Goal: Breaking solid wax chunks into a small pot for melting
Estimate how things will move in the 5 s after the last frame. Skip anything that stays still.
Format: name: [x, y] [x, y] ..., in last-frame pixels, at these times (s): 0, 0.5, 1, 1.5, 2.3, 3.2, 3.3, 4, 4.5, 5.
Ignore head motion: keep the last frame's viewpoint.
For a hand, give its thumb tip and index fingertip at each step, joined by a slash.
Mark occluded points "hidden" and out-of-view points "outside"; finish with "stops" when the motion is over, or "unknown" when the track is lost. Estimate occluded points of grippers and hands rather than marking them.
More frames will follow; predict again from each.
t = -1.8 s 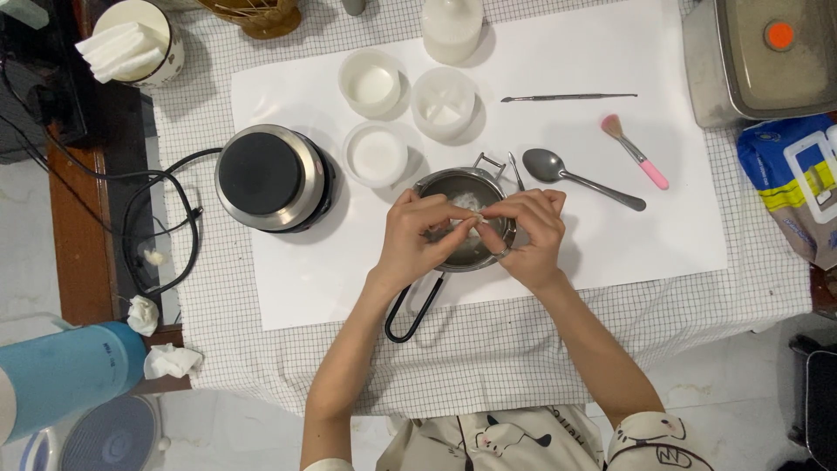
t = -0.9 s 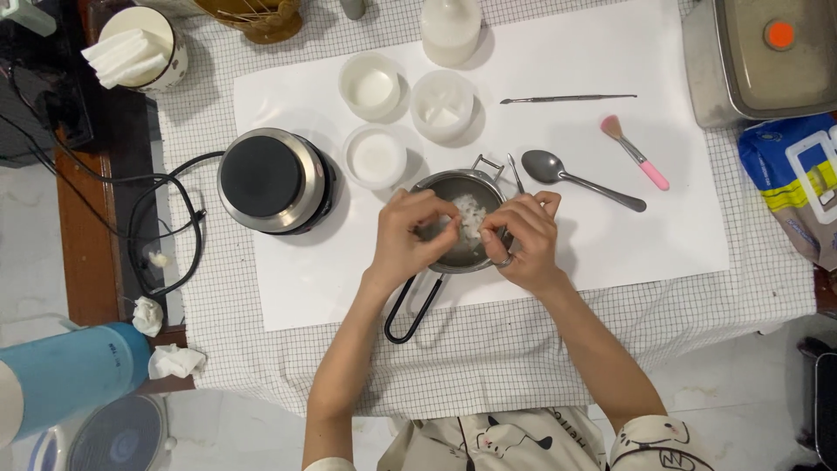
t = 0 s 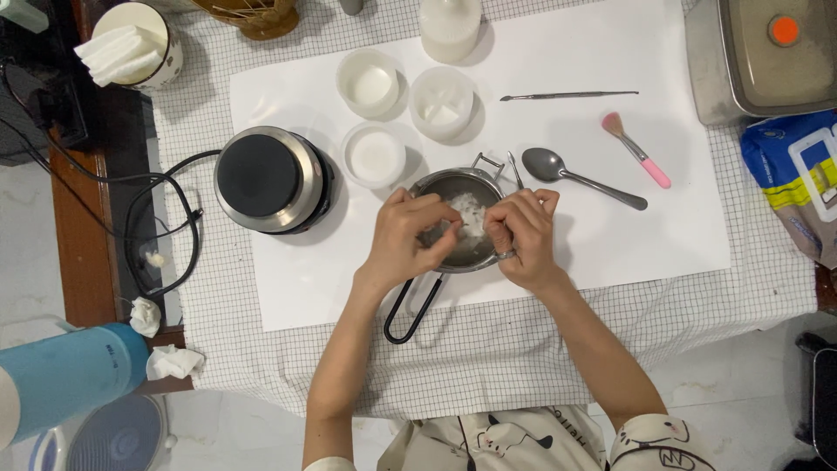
small white wax chunk: [487, 220] [475, 223] [469, 225] [470, 213] [475, 218] [478, 226] [478, 227] [473, 221] [477, 234] [475, 231]
left hand: [461, 229]/[462, 226] [450, 240]/[460, 227] [432, 231]/[461, 189] [464, 222]/[475, 194] [437, 202]/[441, 208] [474, 233]/[473, 230] [473, 233]/[472, 234] [470, 227]/[464, 232] [472, 237]/[467, 241] [441, 205]/[449, 205]
right hand: [485, 221]/[486, 230] [480, 218]/[481, 223] [465, 221]/[476, 223] [469, 216]/[474, 212] [476, 218]/[479, 221] [478, 224]/[484, 225] [478, 226]/[484, 229] [476, 231]/[478, 221] [477, 233]/[481, 238] [475, 229]/[479, 233]

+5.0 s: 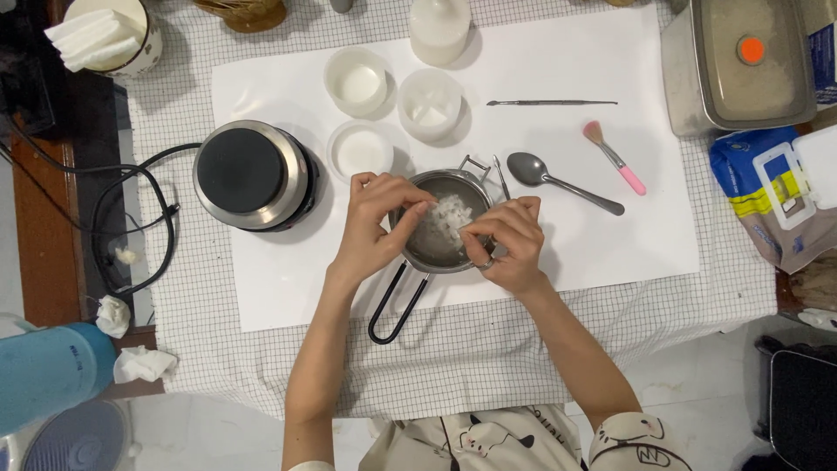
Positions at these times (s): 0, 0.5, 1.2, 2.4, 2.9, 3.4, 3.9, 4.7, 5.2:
left hand: [427, 205]/[436, 205] [445, 229]/[457, 226] [413, 196]/[420, 204] [449, 220]/[453, 221] [448, 232]/[457, 237] [458, 231]/[458, 231] [422, 204]/[419, 213] [458, 229]/[454, 234] [457, 231]/[457, 236]
right hand: [461, 230]/[465, 234] [460, 232]/[466, 230] [471, 221]/[464, 225] [461, 232]/[472, 233] [464, 227]/[466, 210] [463, 223]/[466, 223] [464, 229]/[467, 232] stops

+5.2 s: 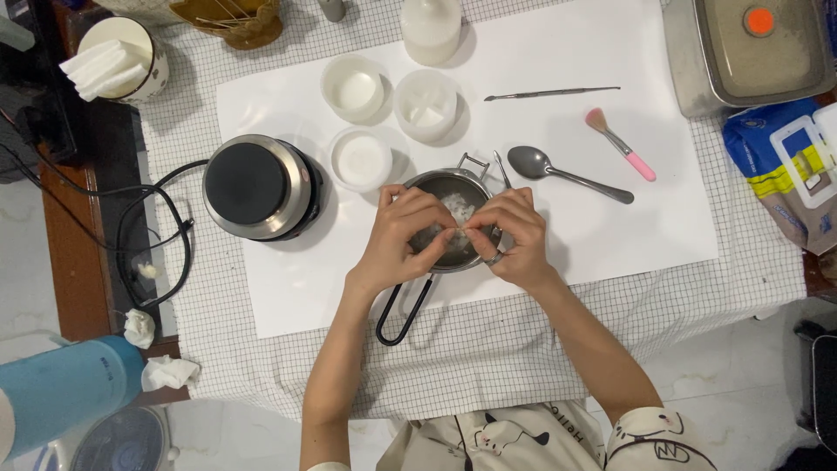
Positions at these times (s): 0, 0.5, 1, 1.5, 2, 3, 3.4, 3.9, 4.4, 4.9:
small white wax chunk: [460, 229] [458, 218] [458, 220] [487, 213] [450, 214] [466, 209] [457, 216] [454, 213] [454, 218] [457, 223]
left hand: [455, 230]/[456, 235] [451, 220]/[457, 222] [456, 224]/[453, 225] [426, 206]/[427, 211] [436, 213]/[436, 219] [450, 221]/[450, 224] [455, 223]/[456, 225] [447, 217]/[449, 218] [448, 220]/[441, 229] [432, 210]/[423, 222]
right hand: [464, 227]/[465, 228] [466, 223]/[464, 223] [460, 221]/[464, 220] [488, 212]/[491, 220] [450, 219]/[455, 207] [472, 211]/[473, 211] [457, 214]/[463, 213] [470, 208]/[460, 208] [456, 215]/[459, 219] [459, 218]/[459, 226]

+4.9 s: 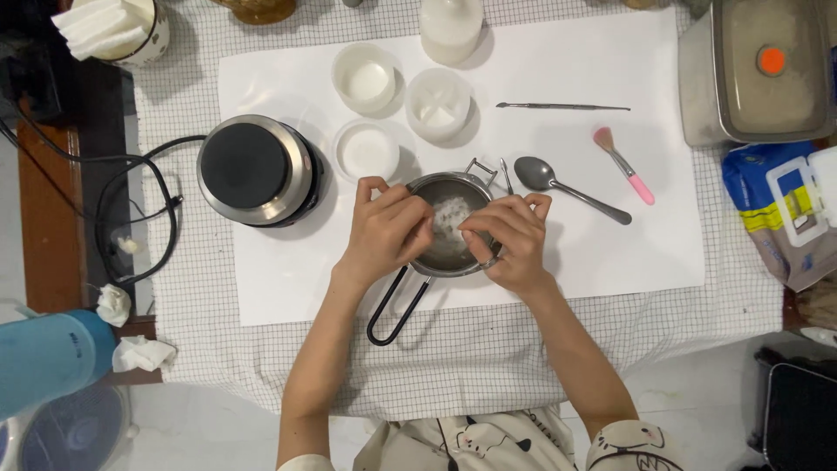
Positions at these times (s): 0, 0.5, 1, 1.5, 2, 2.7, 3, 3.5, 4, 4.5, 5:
small white wax chunk: [460, 229] hidden hidden hidden hidden [437, 219] [447, 218] [449, 221] [456, 221] [462, 224] [467, 223]
left hand: [436, 213]/[426, 224] [429, 222]/[418, 228] [418, 211]/[414, 215] [420, 205]/[419, 208] [414, 205]/[416, 210] [450, 234]/[432, 212] [442, 221]/[435, 223] [440, 217]/[445, 215] [459, 222]/[455, 223] [437, 202]/[432, 218] [445, 206]/[429, 223]
right hand: [464, 224]/[462, 232] [455, 248]/[445, 214] [476, 228]/[467, 224] [479, 228]/[473, 223] [480, 222]/[459, 212] [437, 229]/[440, 211] [436, 224]/[450, 217] [454, 221]/[458, 219] [458, 218]/[461, 222] [477, 217]/[465, 227] [466, 219]/[470, 224]

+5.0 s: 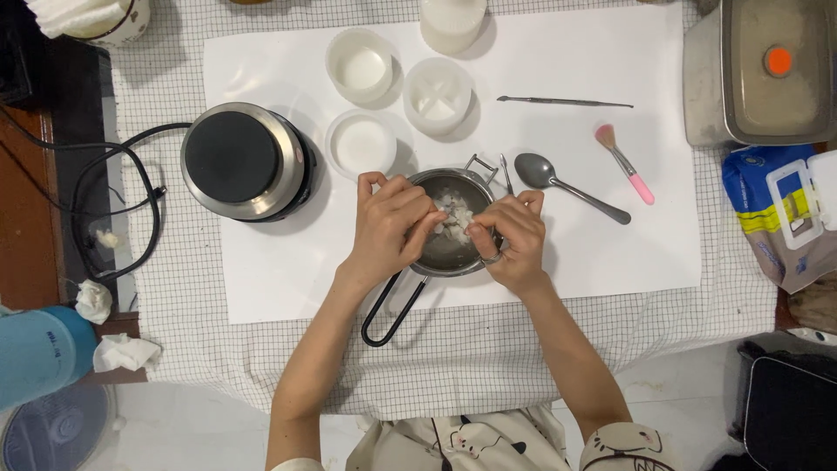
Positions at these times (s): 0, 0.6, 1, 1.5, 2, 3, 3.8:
small white wax chunk: [468, 228] [457, 213] [462, 214] [466, 212] stops
left hand: [447, 210]/[429, 228] [453, 213]/[458, 212] [450, 210]/[431, 223] [452, 227]/[440, 229] [442, 213]/[448, 210] [391, 179]/[363, 109] [416, 188]/[405, 195]
right hand: [468, 223]/[472, 228] [447, 229]/[463, 215] [463, 213]/[469, 216] [468, 211]/[475, 215] stops

